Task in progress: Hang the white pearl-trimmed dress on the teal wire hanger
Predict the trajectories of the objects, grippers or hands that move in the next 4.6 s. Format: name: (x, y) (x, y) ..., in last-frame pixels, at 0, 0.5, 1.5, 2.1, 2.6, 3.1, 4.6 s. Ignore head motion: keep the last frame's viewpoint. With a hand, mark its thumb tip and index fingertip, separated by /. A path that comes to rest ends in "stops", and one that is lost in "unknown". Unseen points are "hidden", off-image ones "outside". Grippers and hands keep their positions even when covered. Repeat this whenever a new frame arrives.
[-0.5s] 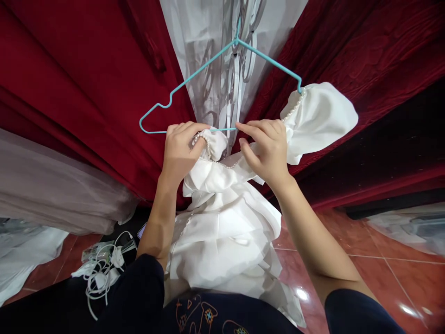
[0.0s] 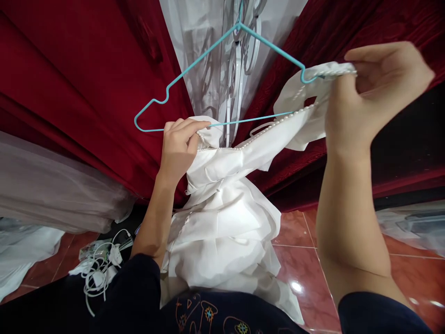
teal wire hanger: (236, 82) (244, 82) (245, 82) (241, 83) (235, 83) stops
left hand: (193, 135)/(210, 129) (199, 136)/(216, 128) (170, 71)/(171, 64) (217, 133)/(237, 132) (216, 135)/(235, 134) (213, 134)/(236, 127) (201, 136)/(218, 132)
right hand: (338, 72)/(339, 62) (287, 133)/(271, 123) (269, 135)/(256, 128) (303, 142)/(302, 124) (351, 63)/(359, 45) (249, 132)/(240, 120) (270, 123)/(278, 97)

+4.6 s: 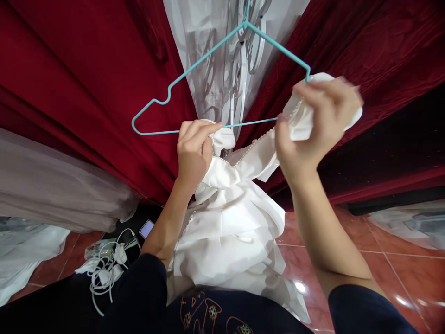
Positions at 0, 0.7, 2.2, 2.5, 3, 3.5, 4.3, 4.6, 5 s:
white pearl-trimmed dress: (229, 210) (228, 212) (233, 218) (234, 215) (234, 208) (230, 208) (231, 210) (229, 209) (228, 208)
left hand: (206, 134)/(223, 130) (202, 132)/(220, 129) (192, 84)/(192, 81) (232, 130)/(246, 131) (222, 130)/(240, 132) (223, 131)/(241, 133) (227, 131)/(243, 132) (195, 115)/(187, 88) (127, 102)/(135, 97)
right hand: (275, 121)/(284, 95) (333, 107)/(332, 103) (266, 132)/(258, 127) (268, 139)/(257, 129) (365, 104)/(382, 93) (355, 91)/(355, 84) (244, 135)/(239, 125) (242, 135)/(233, 127) (247, 136)/(235, 131)

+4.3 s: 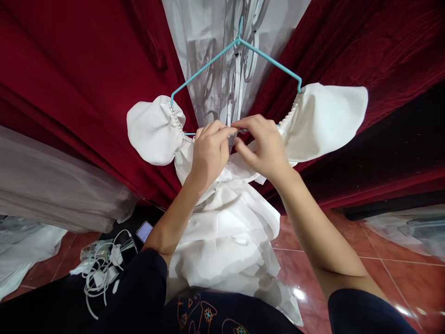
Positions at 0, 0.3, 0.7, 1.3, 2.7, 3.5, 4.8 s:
white pearl-trimmed dress: (226, 212) (224, 210) (223, 209) (224, 214) (223, 217) (217, 213) (226, 208)
teal wire hanger: (238, 89) (239, 91) (240, 91) (235, 91) (242, 89) (247, 90) (234, 90)
left hand: (224, 136)/(238, 137) (192, 120)/(184, 96) (129, 107)/(137, 102) (203, 157)/(205, 160) (208, 139)/(225, 133) (140, 87)/(124, 90) (213, 138)/(234, 134)
right hand: (239, 139)/(234, 130) (237, 140)/(229, 132) (242, 140)/(231, 135) (240, 142)/(229, 135) (269, 139)/(256, 130) (258, 134)/(248, 126) (329, 85)/(364, 44)

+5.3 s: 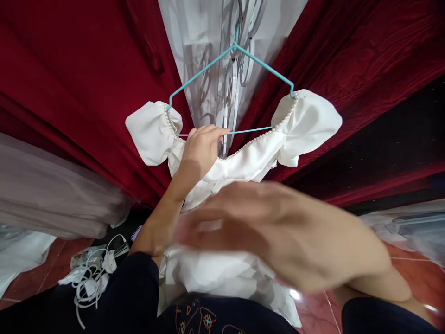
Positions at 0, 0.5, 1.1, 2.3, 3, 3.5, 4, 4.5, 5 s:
white pearl-trimmed dress: (222, 176) (222, 209) (217, 207) (223, 213) (224, 217) (224, 218) (221, 214) (222, 214) (227, 207)
teal wire hanger: (232, 93) (239, 92) (235, 91) (239, 92) (240, 91) (241, 93) (242, 92) (243, 92) (230, 90)
left hand: (213, 138)/(229, 136) (214, 137)/(230, 133) (167, 113)/(168, 99) (206, 139)/(216, 138) (207, 138)/(218, 136) (199, 151)/(206, 144) (127, 93)/(119, 99) (222, 120)/(227, 114) (217, 135)/(231, 135)

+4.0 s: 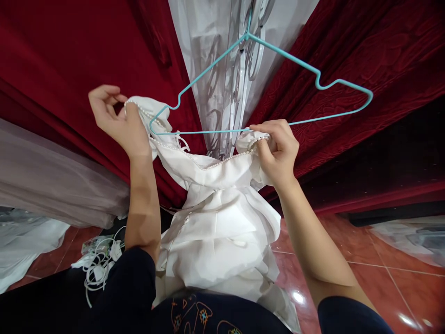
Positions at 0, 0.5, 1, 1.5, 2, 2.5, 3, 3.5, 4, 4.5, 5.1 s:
white pearl-trimmed dress: (221, 213) (223, 214) (229, 207) (226, 208) (224, 210) (224, 210) (221, 207) (222, 213) (227, 212) (225, 211) (224, 214)
teal wire hanger: (248, 87) (249, 87) (235, 85) (236, 87) (239, 87) (243, 88) (245, 89) (240, 88) (240, 86) (227, 84) (248, 86)
left hand: (131, 89)/(123, 96) (225, 117)/(231, 111) (220, 133)/(236, 133) (218, 134)/(234, 134) (222, 135)/(237, 136) (226, 136)/(242, 137) (156, 100)/(161, 99) (179, 150)/(187, 148) (201, 139)/(215, 136) (190, 133)/(203, 131) (202, 139)/(215, 132)
right hand: (259, 137)/(249, 130) (257, 137)/(249, 131) (336, 126)/(357, 110) (336, 97)/(339, 84) (324, 88)/(328, 65) (239, 141)/(233, 127) (241, 139)/(231, 132) (240, 142)/(227, 131) (276, 120)/(309, 79) (335, 110)/(331, 99) (261, 135)/(251, 125)

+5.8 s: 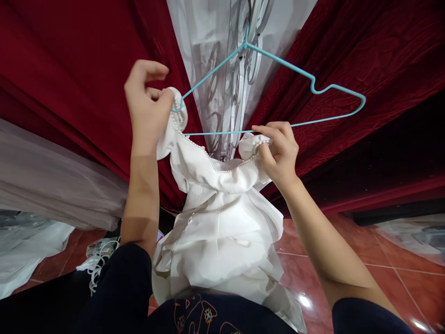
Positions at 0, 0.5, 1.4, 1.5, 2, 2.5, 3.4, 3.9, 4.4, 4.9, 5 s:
teal wire hanger: (246, 92) (245, 92) (238, 92) (239, 92) (242, 93) (239, 92) (236, 92) (235, 92) (242, 91) (244, 93) (247, 91)
left hand: (169, 79)/(165, 78) (234, 136)/(251, 137) (222, 136)/(241, 135) (223, 137)/(242, 135) (179, 110)/(183, 97) (169, 145)/(167, 142) (209, 137)/(220, 135) (205, 139)/(217, 136) (212, 139)/(225, 135) (216, 164)/(227, 166) (202, 163)/(207, 164)
right hand: (262, 143)/(252, 130) (262, 148)/(251, 130) (296, 98)/(288, 70) (266, 124)/(254, 112) (248, 145)/(240, 134) (246, 140)/(235, 133) (321, 99)/(328, 79) (336, 104)/(328, 103) (293, 144)/(281, 139) (269, 140)/(254, 128) (271, 141)/(256, 126)

